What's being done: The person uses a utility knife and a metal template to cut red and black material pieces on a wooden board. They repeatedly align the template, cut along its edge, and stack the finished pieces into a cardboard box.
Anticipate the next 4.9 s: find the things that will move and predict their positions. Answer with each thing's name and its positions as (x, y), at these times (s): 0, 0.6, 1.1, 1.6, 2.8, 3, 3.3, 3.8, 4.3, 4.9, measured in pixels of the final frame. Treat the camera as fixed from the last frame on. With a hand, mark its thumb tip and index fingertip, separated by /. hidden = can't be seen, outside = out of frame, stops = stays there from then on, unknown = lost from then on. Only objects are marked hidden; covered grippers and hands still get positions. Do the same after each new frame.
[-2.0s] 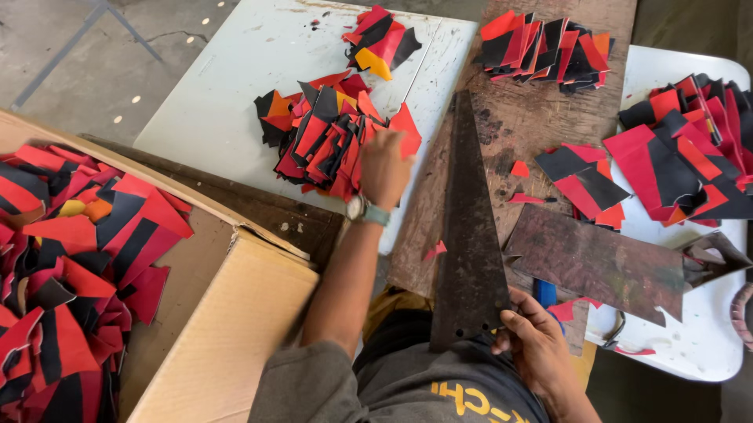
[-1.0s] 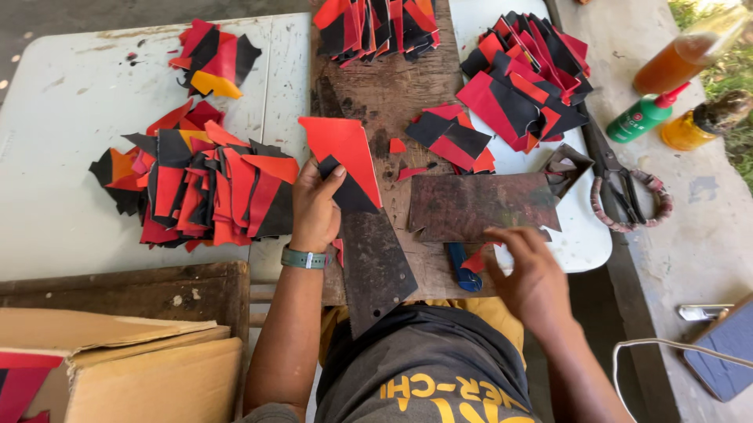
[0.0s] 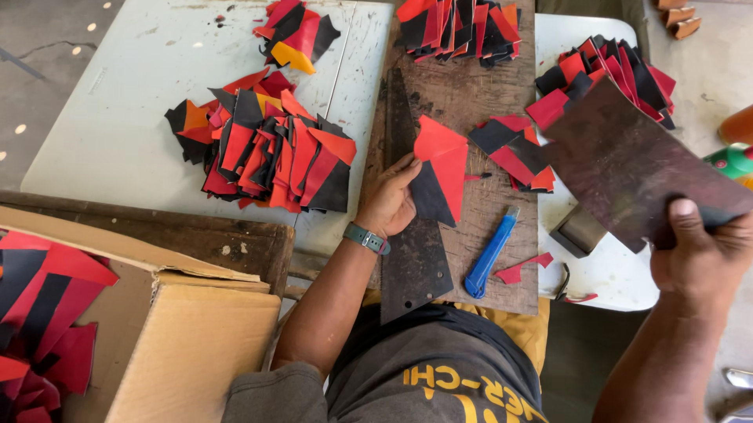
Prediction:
dark tapered saw blade: (412, 233) (412, 233) (412, 233) (412, 233) (412, 233) (412, 233) (412, 233) (412, 233) (444, 189) (453, 184)
orange-red leather piece with black corner: (439, 170) (465, 132) (467, 134) (465, 129) (454, 161) (440, 157) (412, 159) (438, 191) (417, 183) (427, 185)
rusty rectangular metal template: (641, 165) (531, 195) (528, 188) (526, 186) (560, 173) (572, 166) (594, 146) stops
blue utility knife: (491, 253) (491, 253) (491, 253) (491, 253) (491, 253) (491, 253) (494, 204) (510, 261) (519, 275) (523, 280)
left hand: (416, 161)/(426, 150) (445, 168)/(461, 154) (446, 162)/(457, 151) (450, 167)/(464, 155) (440, 153)/(449, 147) (422, 151)/(430, 145) (400, 155)/(409, 145) (422, 185)/(431, 181) (402, 175)/(411, 165) (416, 178)/(424, 175)
right hand: (666, 203)/(681, 192) (576, 197)/(585, 183) (572, 190)/(581, 179) (566, 186)/(574, 176) (609, 173)/(634, 147) (607, 189)/(623, 172) (493, 231)/(503, 182) (481, 261)/(484, 246) (489, 259)/(479, 251) (493, 270)/(488, 252)

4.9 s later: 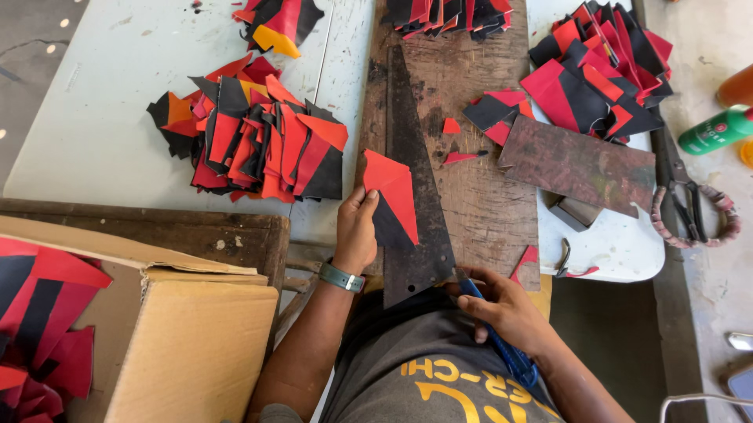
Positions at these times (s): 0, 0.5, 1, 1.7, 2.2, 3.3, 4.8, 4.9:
dark tapered saw blade: (418, 197) (447, 185) (459, 183) (732, 189) (735, 182) (703, 169) (497, 179) (498, 179)
orange-red leather piece with black corner: (391, 197) (404, 199) (407, 193) (495, 142) (470, 201) (459, 139) (500, 128) (500, 128)
blue utility knife: (494, 325) (485, 306) (489, 285) outside outside outside (567, 276) (567, 278)
small orange-red triangular scrap: (451, 126) (451, 126) (451, 126) (451, 126) (451, 126) (446, 185) (404, 278) (404, 278)
left hand: (376, 190)/(387, 185) (388, 189)/(398, 181) (387, 184)/(397, 175) (458, 146)/(456, 155) (449, 187)/(448, 186) (457, 115)/(471, 109) (463, 161)/(461, 126) (462, 176)/(459, 132)
right hand: (465, 301)/(461, 274) (437, 281)/(439, 266) (440, 271)/(445, 245) (731, 287)/(741, 247) (724, 268)/(735, 225) (722, 286)/(732, 243) (501, 289)/(504, 258) (502, 291)/(504, 262)

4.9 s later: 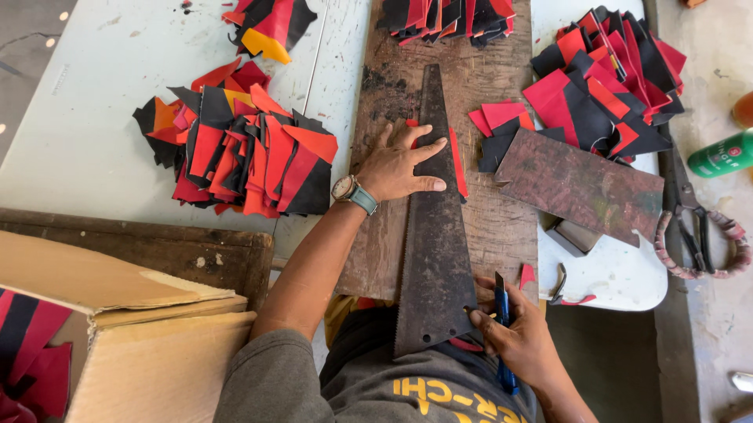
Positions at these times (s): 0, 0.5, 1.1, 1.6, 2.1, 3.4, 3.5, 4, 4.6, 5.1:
dark tapered saw blade: (435, 223) (442, 216) (456, 214) (459, 204) (470, 196) (477, 197) stops
blue utility knife: (504, 329) (508, 322) (536, 320) (547, 218) (524, 156) (535, 242) (542, 248) (529, 151) (535, 215) (539, 180)
left hand: (441, 191)/(441, 145) (448, 186)/(445, 133) (462, 191)/(455, 134) (463, 174)/(456, 116) (472, 177)/(467, 111) (480, 177)/(473, 114) (481, 177)/(474, 114) (481, 176)/(475, 111) stops
right hand: (473, 312)/(478, 282) (485, 305)/(491, 282) (522, 299)/(519, 284) (543, 188)/(538, 186) (494, 118)/(509, 125) (502, 202)/(518, 202) (507, 209)/(523, 210) (498, 119)/(506, 122) (499, 179)/(514, 178) (512, 139)/(527, 144)

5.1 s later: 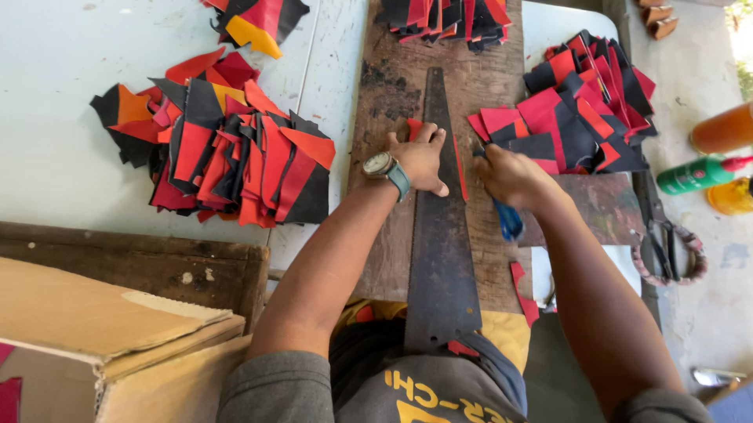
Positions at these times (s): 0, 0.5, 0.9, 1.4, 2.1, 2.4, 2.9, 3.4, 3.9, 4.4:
rusty rectangular metal template: (592, 209) (592, 209) (592, 209) (592, 209) (592, 209) (592, 209) (592, 209) (555, 160) (577, 122) (569, 125)
blue utility knife: (504, 209) (487, 181) (506, 282) (571, 218) (626, 286) (635, 268) (664, 236) (539, 180) (607, 158) (609, 209)
right hand: (477, 162)/(491, 168) (463, 155)/(477, 162) (478, 246)/(484, 242) (557, 173)/(553, 184) (606, 243)/(607, 242) (608, 234)/(640, 240) (631, 224)/(660, 203) (535, 199)/(541, 169) (588, 188)/(589, 161) (586, 230)/(606, 175)

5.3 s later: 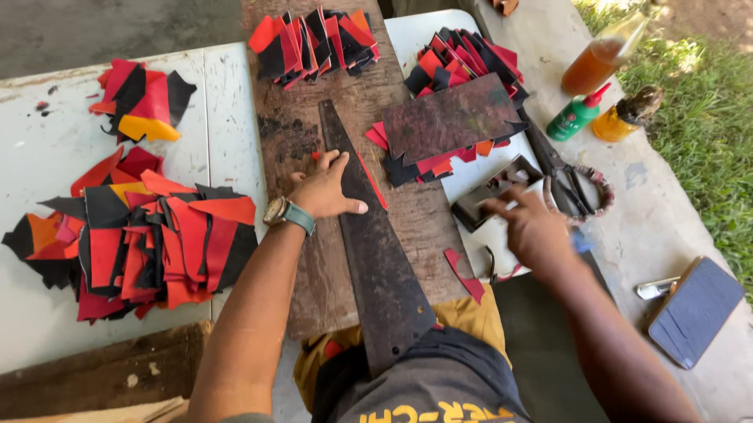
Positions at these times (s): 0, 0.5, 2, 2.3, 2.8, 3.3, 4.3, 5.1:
dark tapered saw blade: (372, 244) (373, 242) (377, 241) (371, 239) (359, 240) (333, 231) (317, 226) (321, 223)
blue utility knife: (553, 226) (545, 232) (546, 197) (523, 198) (480, 198) (372, 174) (402, 262) (373, 187)
right hand: (513, 218)/(484, 206) (516, 220)/(484, 208) (508, 206)/(496, 200) (503, 215)/(492, 205) (480, 193)/(474, 150) (369, 149)/(381, 151) (403, 234)/(417, 224) (389, 179)/(393, 178)

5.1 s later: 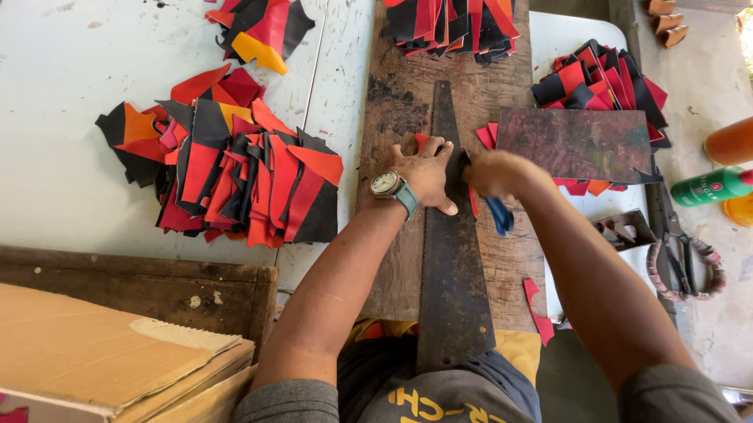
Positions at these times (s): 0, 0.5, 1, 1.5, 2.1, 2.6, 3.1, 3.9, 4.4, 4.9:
dark tapered saw blade: (451, 235) (445, 264) (439, 255) (484, 258) stops
orange-red leather piece with black corner: (469, 197) (469, 197) (469, 197) (467, 139) (428, 154) (422, 151) (422, 152) (503, 164) (494, 158) (472, 153)
rusty rectangular metal template: (574, 145) (574, 145) (574, 145) (608, 124) (433, 256) stops
blue utility knife: (494, 206) (558, 294) (551, 277) stops
black and crimson patchwork leather piece: (525, 185) (525, 185) (525, 185) (525, 185) (525, 185) (525, 185) (513, 172) (544, 179) (532, 176) (513, 170)
thin red leather trimming: hidden (536, 242) (605, 238) (605, 238) (605, 238) (605, 238) (605, 238) hidden hidden hidden
left hand: (450, 217)/(446, 142) (422, 219)/(418, 146) (429, 183)/(430, 143) (453, 99)/(451, 93) (420, 163)/(423, 139) (412, 153)/(416, 138) (409, 145)/(412, 138) (472, 152)/(487, 142) (461, 143)/(470, 137) (426, 122)/(462, 115)
right hand: (479, 188)/(482, 188) (512, 248)/(526, 245) (547, 202)/(565, 174) (685, 175)/(683, 154) (466, 306)/(456, 280) (575, 201)/(582, 182) (534, 182)/(540, 158) (557, 196)/(559, 167) (548, 196)/(548, 165) (535, 186)/(528, 159)

